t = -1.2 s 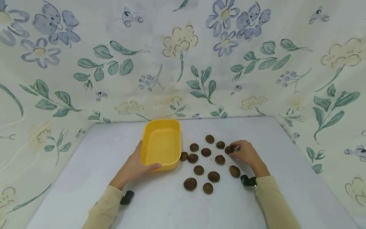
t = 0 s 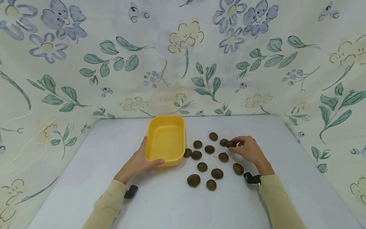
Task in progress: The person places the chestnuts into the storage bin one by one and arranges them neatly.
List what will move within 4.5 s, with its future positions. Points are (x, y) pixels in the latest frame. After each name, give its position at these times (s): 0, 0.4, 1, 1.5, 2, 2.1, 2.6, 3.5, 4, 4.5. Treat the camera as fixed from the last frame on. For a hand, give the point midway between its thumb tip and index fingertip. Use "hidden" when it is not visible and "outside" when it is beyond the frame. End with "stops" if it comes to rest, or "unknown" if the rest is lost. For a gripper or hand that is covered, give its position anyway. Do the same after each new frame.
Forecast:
brown chestnut: (231, 144) (227, 141) (212, 138) (196, 136) (181, 137) (178, 138) (168, 145) (161, 155) (159, 156) (158, 157)
right hand: (220, 144) (216, 142) (202, 139) (186, 136) (172, 138) (169, 139) (159, 147) (153, 155) (151, 156) (150, 159)

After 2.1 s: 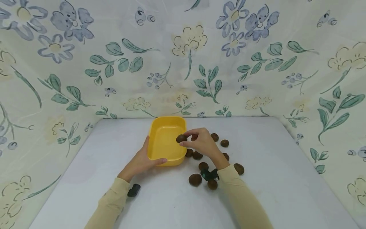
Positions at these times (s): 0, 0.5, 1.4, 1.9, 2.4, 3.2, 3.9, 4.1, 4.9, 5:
brown chestnut: (181, 139) (171, 145) (164, 155) (162, 156) stops
right hand: (172, 140) (162, 147) (155, 155) (153, 156) (152, 159) (151, 152) (197, 141) (213, 143) (231, 163) (231, 165)

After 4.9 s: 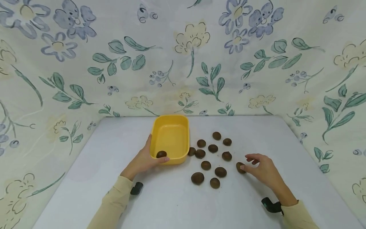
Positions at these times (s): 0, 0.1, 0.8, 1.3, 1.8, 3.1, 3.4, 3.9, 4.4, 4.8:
brown chestnut: (241, 167) (241, 167) (241, 167) (240, 166) (230, 159) (195, 146) (187, 147) (179, 148) (175, 151) (174, 154)
right hand: (232, 161) (232, 163) (231, 168) (230, 166) (221, 160) (187, 148) (179, 148) (171, 148) (168, 151) (166, 153)

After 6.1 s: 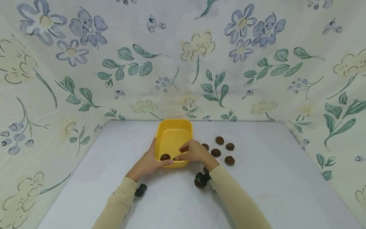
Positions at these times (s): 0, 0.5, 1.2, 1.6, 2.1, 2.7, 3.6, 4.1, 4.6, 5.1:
brown chestnut: (230, 147) (230, 147) (230, 147) (230, 147) (230, 147) (230, 146) (229, 147) (229, 146) (228, 144) (218, 139)
right hand: (169, 154) (190, 138) (221, 134) (224, 139) (221, 145) (221, 148) (219, 147) (218, 146) (216, 144) (209, 140)

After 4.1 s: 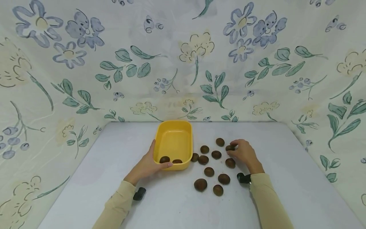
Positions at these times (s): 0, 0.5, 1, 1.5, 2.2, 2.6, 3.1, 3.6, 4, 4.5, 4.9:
brown chestnut: (230, 148) (228, 146) (219, 141) (207, 145) (191, 146) (183, 148) (180, 151) (180, 153) (180, 155) (180, 157) (180, 159)
right hand: (219, 148) (217, 146) (209, 142) (196, 145) (181, 146) (174, 149) (170, 152) (171, 154) (171, 154) (171, 156) (171, 158)

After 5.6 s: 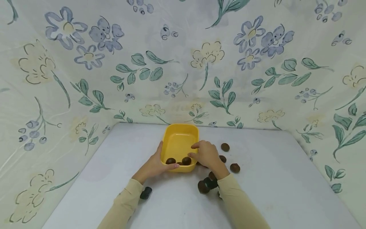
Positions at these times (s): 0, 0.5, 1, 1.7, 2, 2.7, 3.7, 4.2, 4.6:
brown chestnut: (222, 159) (222, 159) (222, 159) (222, 158) (222, 158) (221, 158) (218, 151) (212, 148) (206, 149)
right hand: (181, 151) (200, 144) (210, 147) (212, 156) (212, 157) (211, 158) (207, 152) (202, 148) (196, 150)

